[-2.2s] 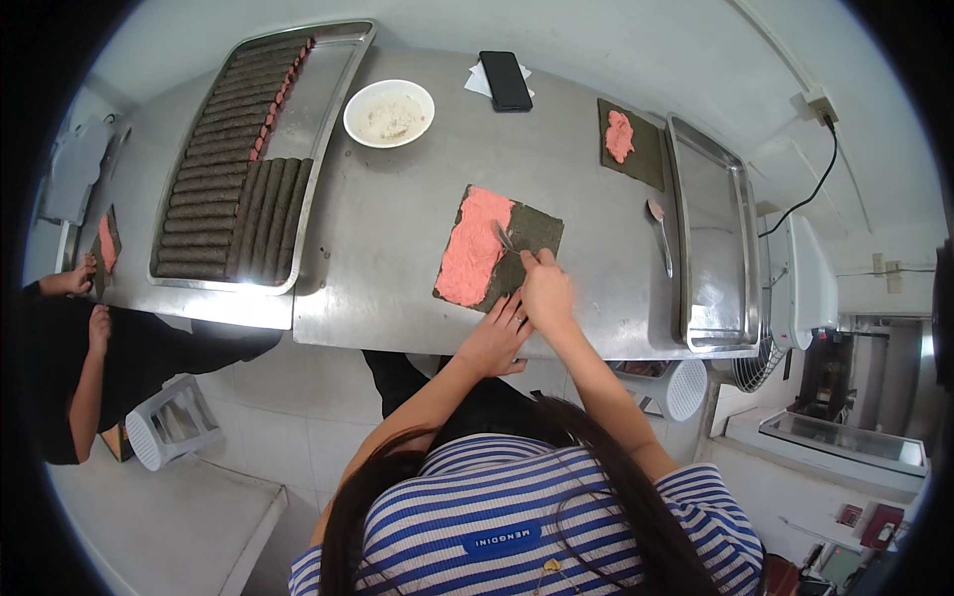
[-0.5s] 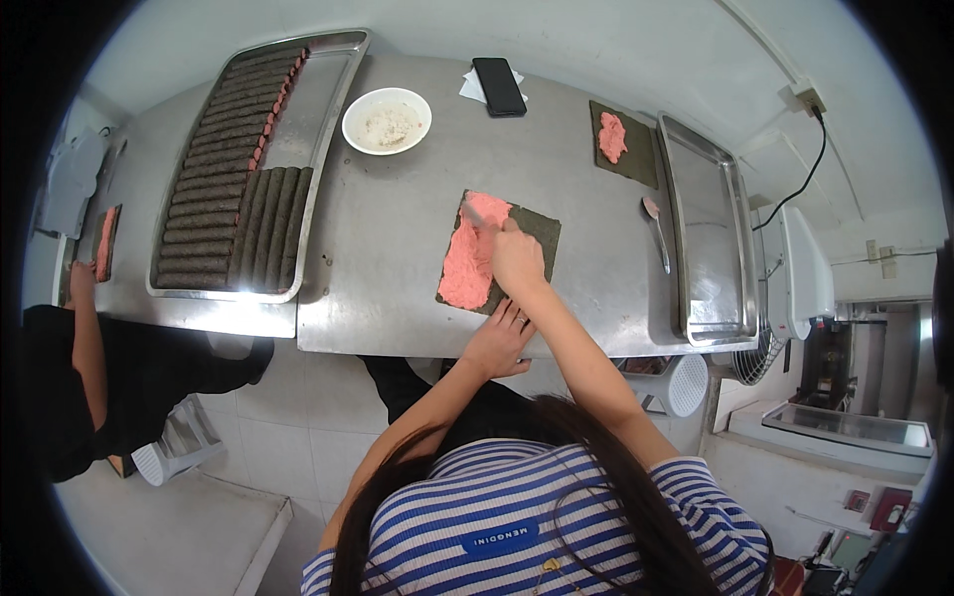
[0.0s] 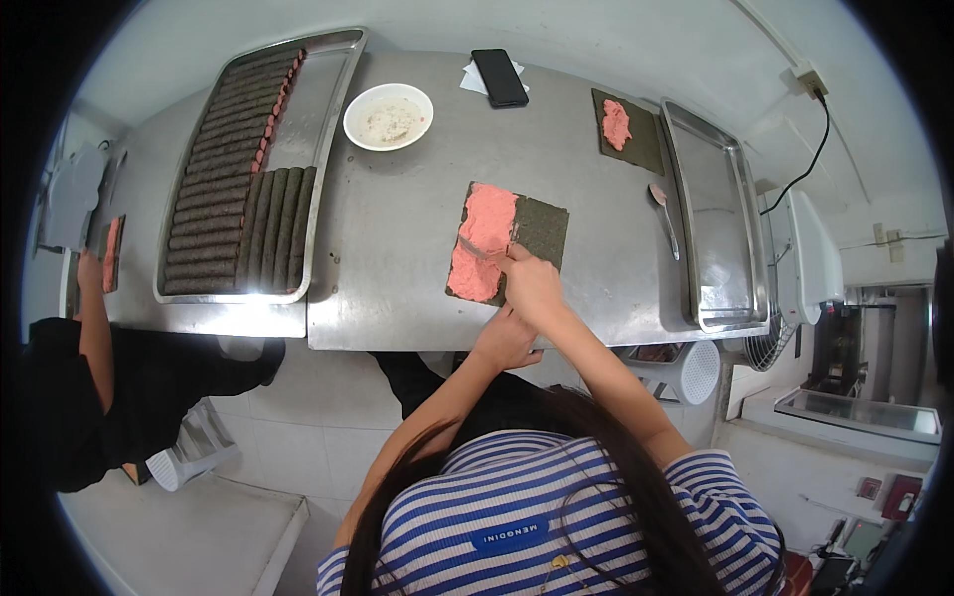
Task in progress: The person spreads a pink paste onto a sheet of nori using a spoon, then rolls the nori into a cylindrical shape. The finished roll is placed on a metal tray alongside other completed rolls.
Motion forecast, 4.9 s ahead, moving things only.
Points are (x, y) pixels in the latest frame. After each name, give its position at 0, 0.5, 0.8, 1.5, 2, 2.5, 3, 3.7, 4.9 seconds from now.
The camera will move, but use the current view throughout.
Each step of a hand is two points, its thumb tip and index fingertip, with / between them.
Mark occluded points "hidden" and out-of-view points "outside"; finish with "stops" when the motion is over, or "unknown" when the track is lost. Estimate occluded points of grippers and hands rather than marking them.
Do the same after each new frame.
metal spoon: (486, 255) (487, 280) (502, 273) (483, 300) (484, 274) (493, 247) (508, 246) (490, 226) (501, 198)
left hand: (538, 356)/(545, 313) (548, 338)/(555, 302) (545, 340)/(553, 304) (541, 332)/(548, 298) (547, 339)/(552, 300) (538, 354)/(542, 311) stops
right hand: (517, 270)/(504, 255) (512, 293)/(512, 275) (519, 297)/(518, 278) (512, 306)/(510, 284) (505, 297)/(497, 274) (515, 265)/(504, 249) (526, 270)/(519, 250) (515, 222)/(504, 221) (527, 210)/(520, 205)

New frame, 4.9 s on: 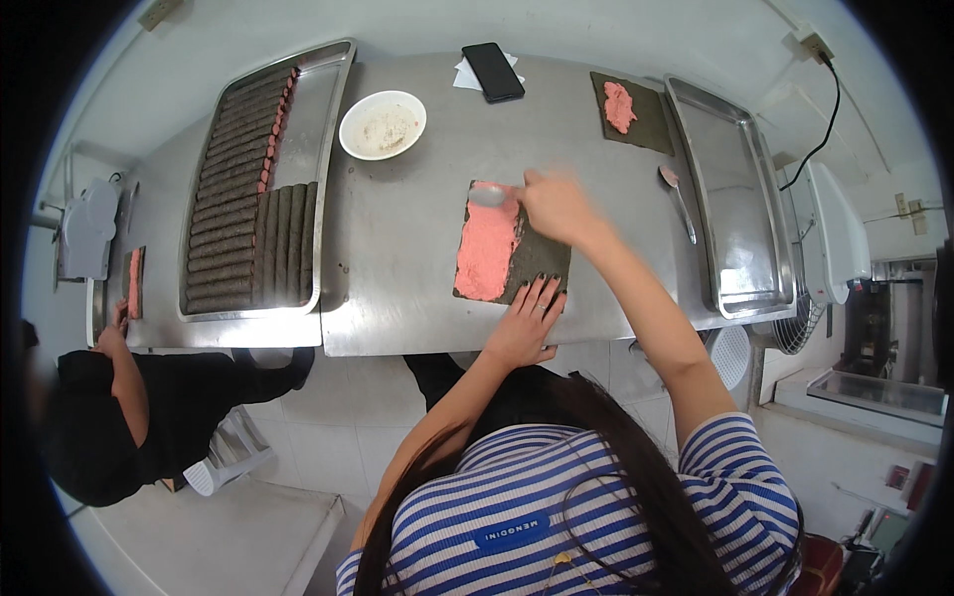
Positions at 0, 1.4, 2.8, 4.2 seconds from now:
metal spoon: (504, 195) (476, 310) (482, 263) (519, 208)
right hand: (532, 205)/(524, 200) (507, 316)/(503, 295) (508, 261)/(496, 254) (540, 226)/(533, 215)

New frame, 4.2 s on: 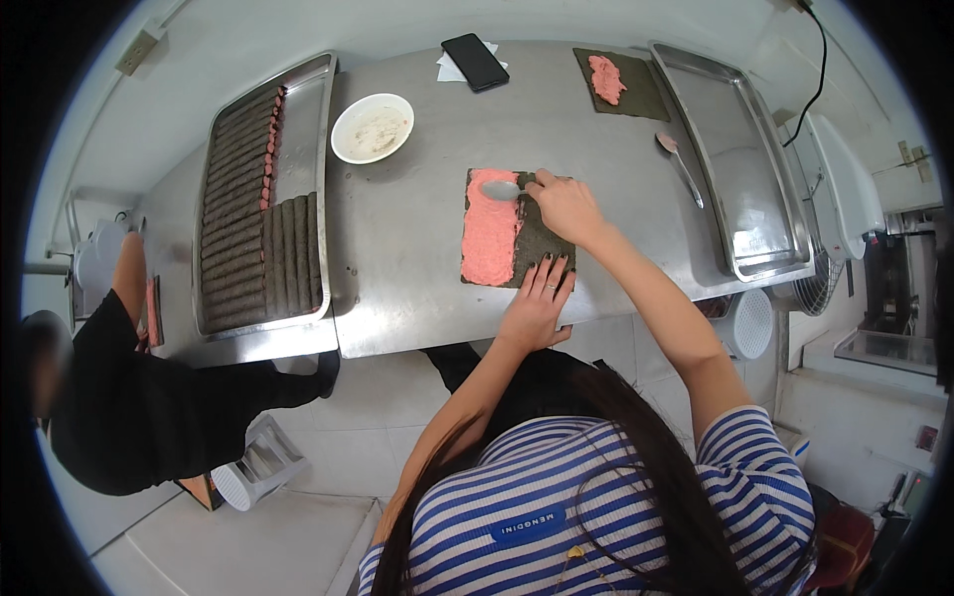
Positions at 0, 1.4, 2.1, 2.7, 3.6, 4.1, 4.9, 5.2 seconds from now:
metal spoon: (517, 191) (509, 206) (543, 194) (534, 201) (545, 300) (533, 294) (513, 283) (539, 258)
left hand: (568, 326)/(570, 274) (568, 325)/(569, 275) (577, 325)/(574, 268) (590, 324)/(581, 260) (581, 318)/(585, 282) (578, 319)/(584, 284) stops
right hand: (540, 206)/(532, 196) (536, 220)/(528, 216) (561, 206)/(551, 206) (556, 213)/(547, 213) (564, 315)/(557, 310) (550, 307)/(555, 291) (533, 299)/(535, 282) (539, 289)/(542, 279)

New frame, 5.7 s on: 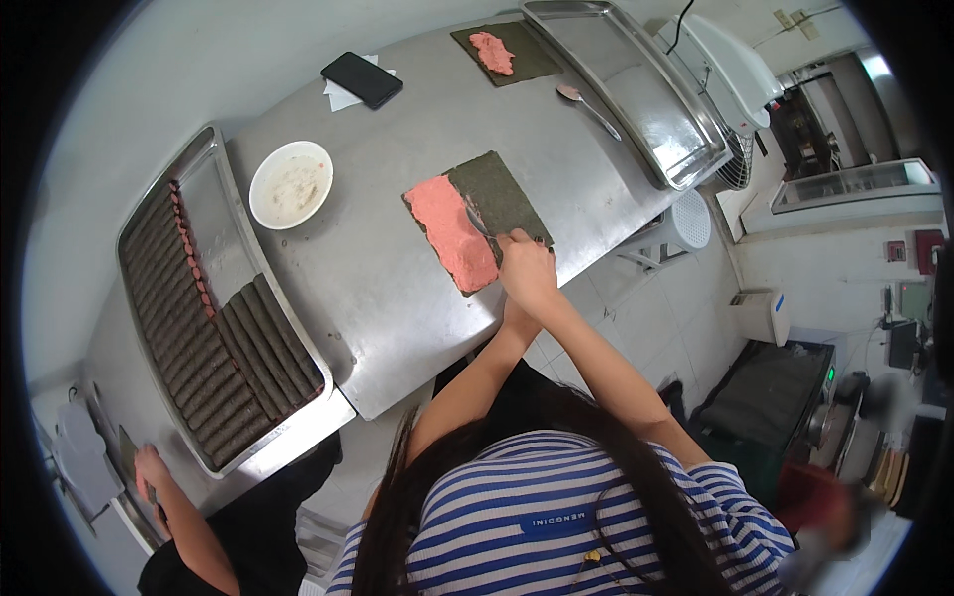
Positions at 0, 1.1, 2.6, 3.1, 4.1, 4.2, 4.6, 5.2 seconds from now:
metal spoon: (487, 234) (468, 235) (436, 172) (440, 194) (470, 251) (488, 274) (492, 275) (498, 289)
right hand: (506, 260)/(503, 246) (492, 242)/(480, 235) (460, 167)/(450, 170) (465, 208)/(464, 200) (497, 259)/(486, 252) (516, 278)/(512, 271) (514, 280)/(513, 270) (517, 296)/(516, 272)

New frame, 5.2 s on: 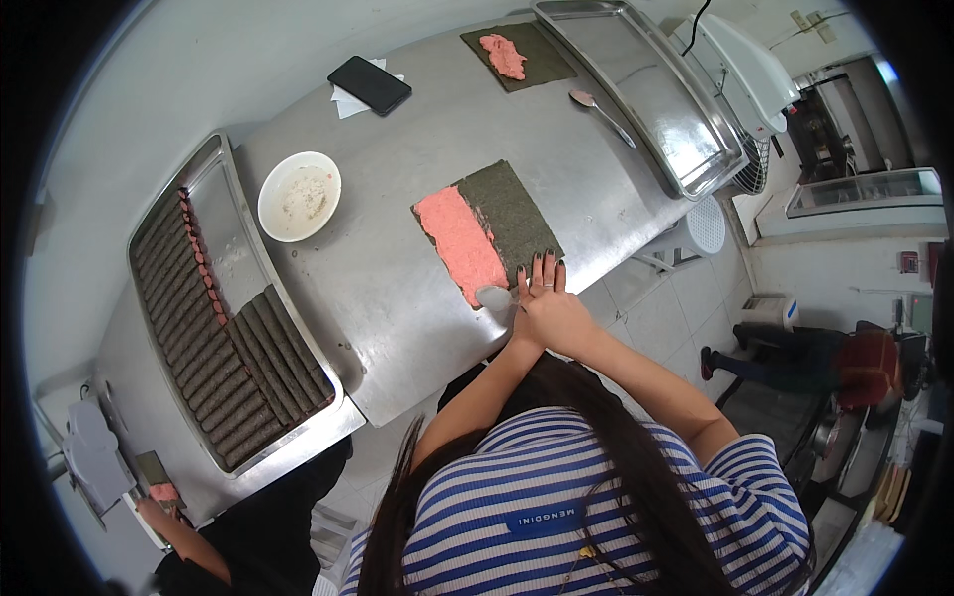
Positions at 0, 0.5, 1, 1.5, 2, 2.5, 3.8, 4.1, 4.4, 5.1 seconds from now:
metal spoon: (510, 301) (527, 271) (472, 205) (482, 207) (474, 168) (498, 225) (523, 106) stops
left hand: (561, 293)/(556, 264) (556, 306)/(555, 280) (556, 301)/(555, 268) (555, 300)/(555, 267) (556, 300)/(555, 268) (556, 299)/(555, 268) (443, 363)/(444, 333) (426, 326)/(425, 303) (427, 317)/(428, 296) (404, 262)/(408, 256)
right hand: (528, 308)/(528, 284) (550, 276)/(547, 271) (499, 199)/(488, 203) (504, 199)/(496, 203) (499, 169)/(491, 172) (519, 233)/(518, 237) (528, 123)/(528, 113) (494, 319)/(490, 311) (489, 323)/(484, 314) (466, 188)/(455, 182)

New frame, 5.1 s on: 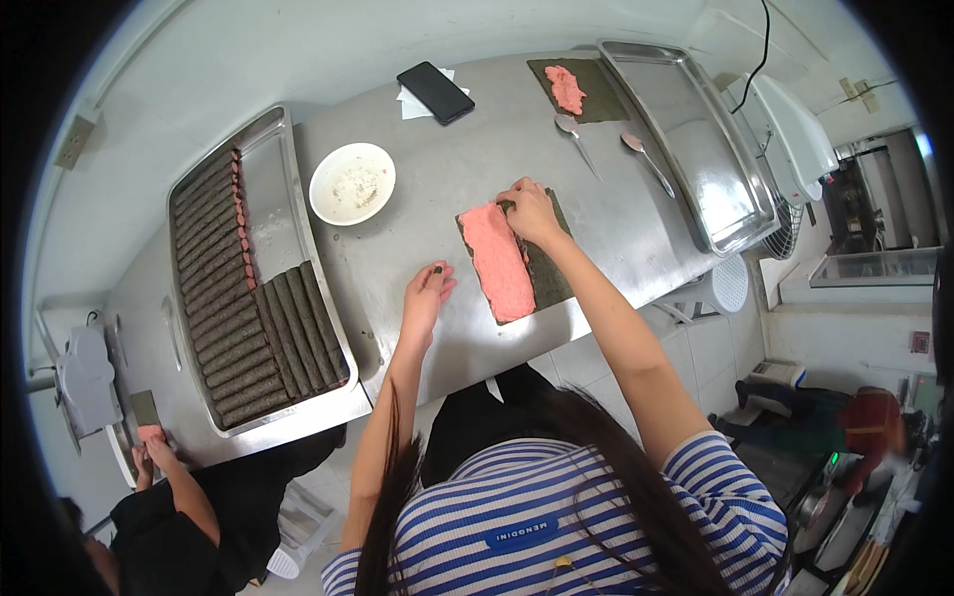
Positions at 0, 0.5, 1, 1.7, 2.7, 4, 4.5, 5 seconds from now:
nori sheet spread with pink paste: (522, 255) (522, 255) (517, 252) (518, 247) (540, 239) (559, 220) (564, 218) (564, 214)
left hand: (439, 267)/(444, 262) (438, 257)/(442, 249) (451, 209)/(447, 210) (459, 219)/(466, 240) (474, 223)/(480, 240) (528, 237)/(506, 208) (530, 232)/(508, 204) (516, 229)/(534, 215)
right hand: (509, 208)/(499, 201) (523, 213)/(507, 208) (549, 255)/(546, 232) (540, 251)/(544, 226) (538, 311)/(547, 299) (551, 269)/(563, 242) (547, 265)/(547, 242) (549, 260)/(549, 233)

